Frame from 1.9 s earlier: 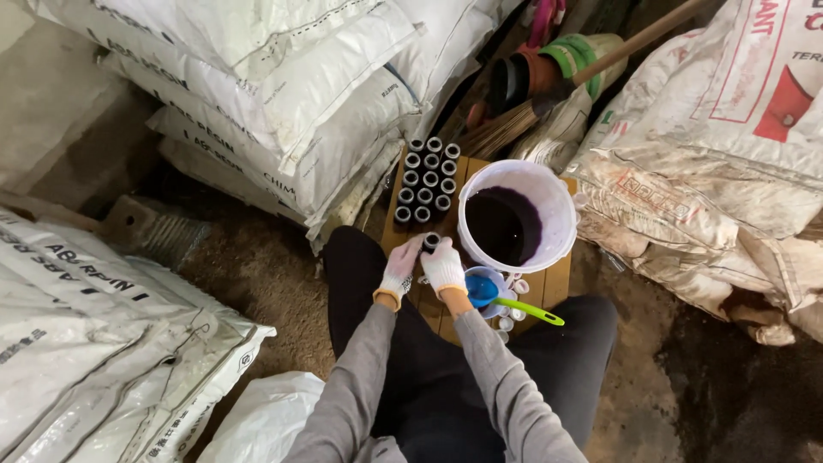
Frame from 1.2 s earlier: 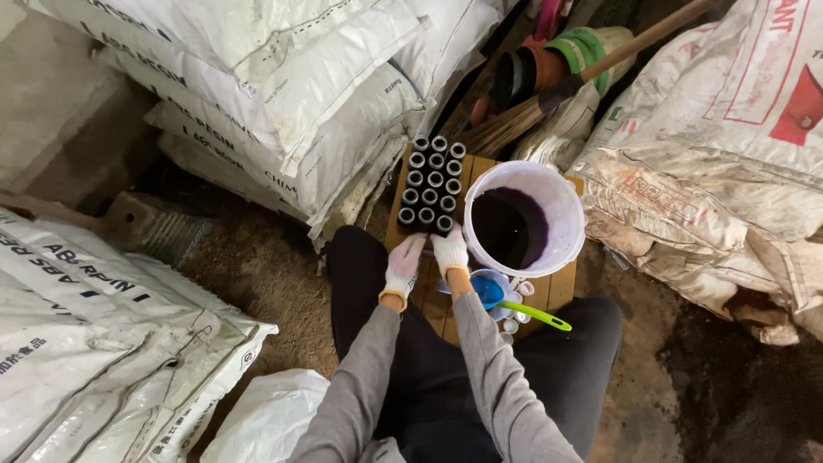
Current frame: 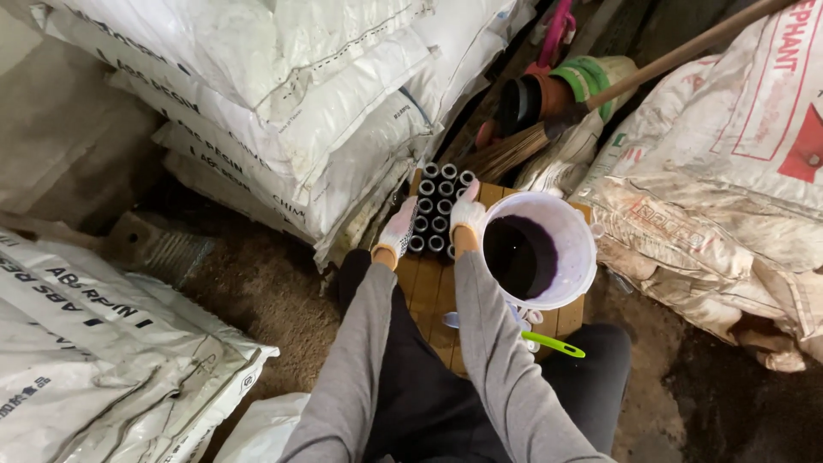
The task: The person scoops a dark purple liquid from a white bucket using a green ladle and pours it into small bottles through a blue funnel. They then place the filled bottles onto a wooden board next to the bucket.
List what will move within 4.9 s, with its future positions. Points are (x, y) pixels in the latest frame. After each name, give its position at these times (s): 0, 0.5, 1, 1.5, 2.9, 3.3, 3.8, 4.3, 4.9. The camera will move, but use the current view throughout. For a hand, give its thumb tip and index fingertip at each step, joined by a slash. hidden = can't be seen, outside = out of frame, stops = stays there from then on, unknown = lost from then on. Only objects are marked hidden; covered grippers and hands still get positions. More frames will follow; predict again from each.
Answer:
small clear empty bottle: hidden hidden hidden hidden (569, 323) (512, 343) (433, 317) (430, 313) (409, 301)
blue funnel: (495, 343) (495, 343) (495, 343) (495, 343) (495, 343) (478, 344) (462, 345) (479, 332) (429, 316)
left hand: (417, 195)/(420, 195) (412, 211)/(418, 196) (403, 195)/(396, 188) (542, 275)/(547, 262) (582, 310)/(567, 316) (540, 330)/(528, 321) (451, 326)/(428, 285) (446, 326)/(426, 285) (427, 301)/(414, 276)
right hand: (474, 178)/(472, 207) (472, 175)/(472, 207) (419, 183)/(446, 180) (576, 232)/(565, 239) (567, 329)/(575, 321) (527, 350)/(537, 325) (457, 347)/(457, 322) (471, 345)/(477, 333) (434, 333)/(430, 317)

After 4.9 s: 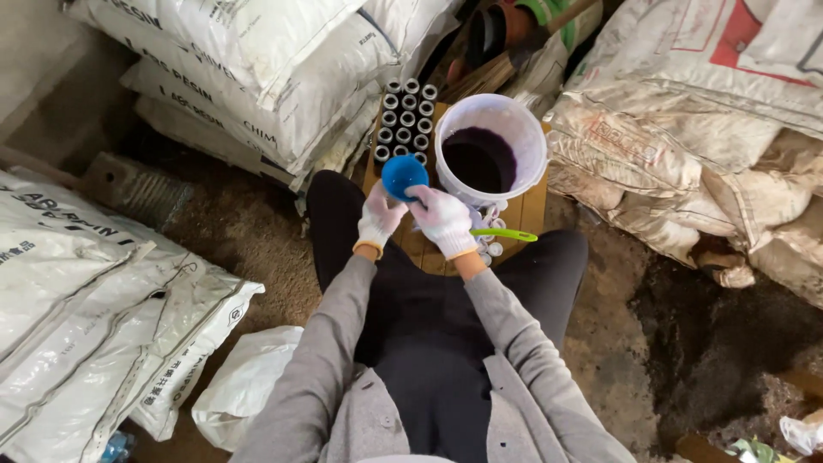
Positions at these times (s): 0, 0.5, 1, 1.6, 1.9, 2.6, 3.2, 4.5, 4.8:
green ladle: (495, 233) (495, 233) (495, 233) (481, 228) (477, 243) (553, 225) (547, 122) (501, 148) (499, 153)
translucent measuring cup: (468, 221) (468, 221) (468, 221) (454, 223) (454, 227) (491, 231) (477, 123) (475, 129) (475, 131)
left hand: (408, 199)/(396, 181) (404, 205)/(393, 191) (400, 209)/(392, 193) (435, 228)/(421, 211) (436, 225)/(423, 220) (457, 203)/(450, 210) (444, 113)/(441, 116) (443, 118)/(438, 120) (447, 121)/(442, 120)
right hand: (411, 205)/(408, 195) (402, 220)/(399, 197) (447, 241)/(455, 241) (496, 220)/(503, 217) (472, 255)/(469, 243) (594, 224)/(589, 221) (559, 121)/(555, 117) (485, 159)/(485, 155) (483, 159)/(483, 155)

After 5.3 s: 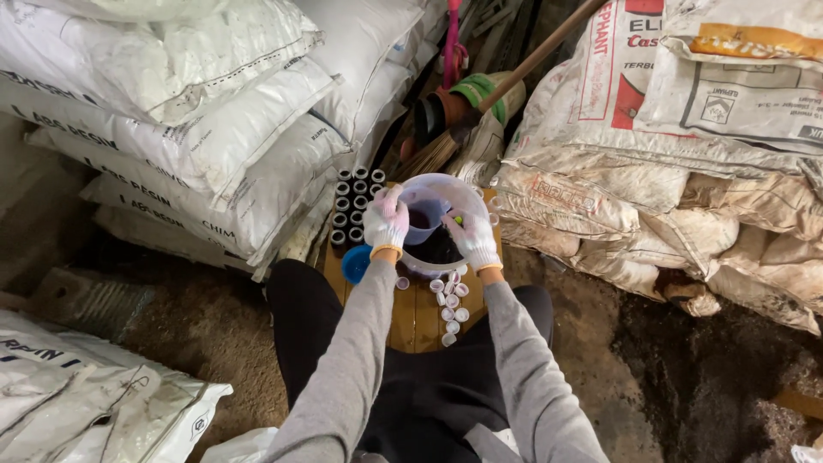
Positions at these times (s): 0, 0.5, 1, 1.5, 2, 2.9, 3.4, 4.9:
green ladle: (455, 223) (451, 235) (457, 225) (449, 235) (462, 222) (461, 227) (466, 233) (479, 195)
right hand: (446, 221)/(446, 221) (444, 224)/(446, 225) (444, 224)/(445, 221) (446, 220)/(447, 223) (448, 216)/(451, 220) (463, 209)/(463, 219) (501, 191)/(495, 200) (528, 207)/(521, 211)

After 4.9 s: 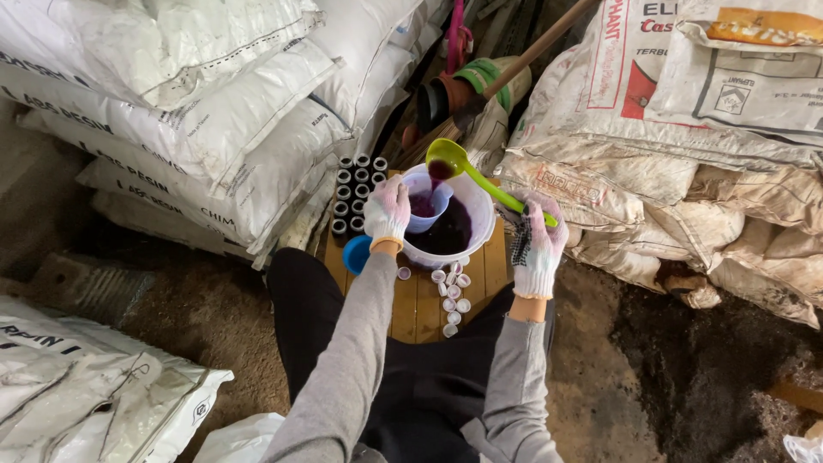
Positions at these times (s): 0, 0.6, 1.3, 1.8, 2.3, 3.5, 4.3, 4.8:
green ladle: (484, 183) (483, 183) (474, 212) (466, 237) (462, 216) (477, 231) (492, 209) (478, 192)
right hand: (534, 196)/(526, 200) (522, 221)/(523, 215) (492, 219)/(491, 214) (465, 227)/(465, 224) (458, 222)/(460, 213) (507, 212)/(509, 215) (553, 207)/(552, 214) (528, 199)/(526, 202)

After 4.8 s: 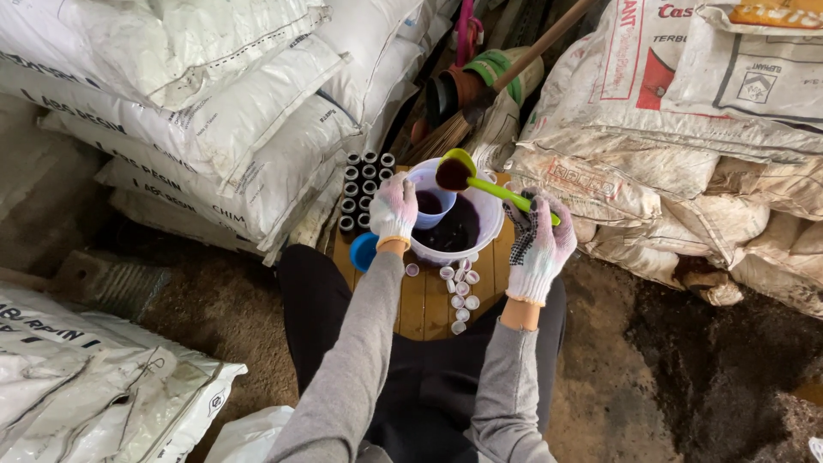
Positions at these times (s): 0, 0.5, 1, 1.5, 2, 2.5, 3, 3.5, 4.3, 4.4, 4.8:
green ladle: (490, 188) (491, 175) (493, 167) (494, 189) (474, 214) (468, 232) (481, 220) (469, 221) (484, 224) (491, 220) (503, 202)
right hand: (542, 195)/(540, 198) (537, 201)/(541, 197) (528, 215)/(535, 207) (513, 207)/(512, 196) (477, 212)/(479, 205) (486, 213)/(487, 207) (474, 214)/(475, 208) (483, 211)/(485, 203) (522, 205)/(524, 207) (529, 203)/(530, 204) (555, 196)/(556, 195)

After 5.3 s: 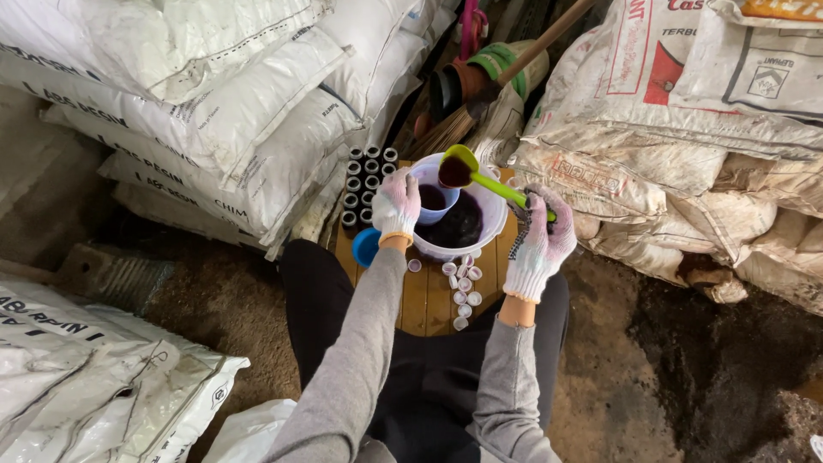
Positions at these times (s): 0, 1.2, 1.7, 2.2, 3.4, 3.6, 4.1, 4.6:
green ladle: (491, 185) (505, 186) (486, 214) (462, 227) (482, 214) (485, 213) (495, 213) (511, 193)
right hand: (538, 194)/(541, 191) (521, 198)/(525, 191) (499, 210)/(500, 197) (487, 212)/(489, 203) (495, 211)/(494, 200) (495, 210)/(498, 198) (535, 201)/(541, 198) (577, 201)/(581, 204)

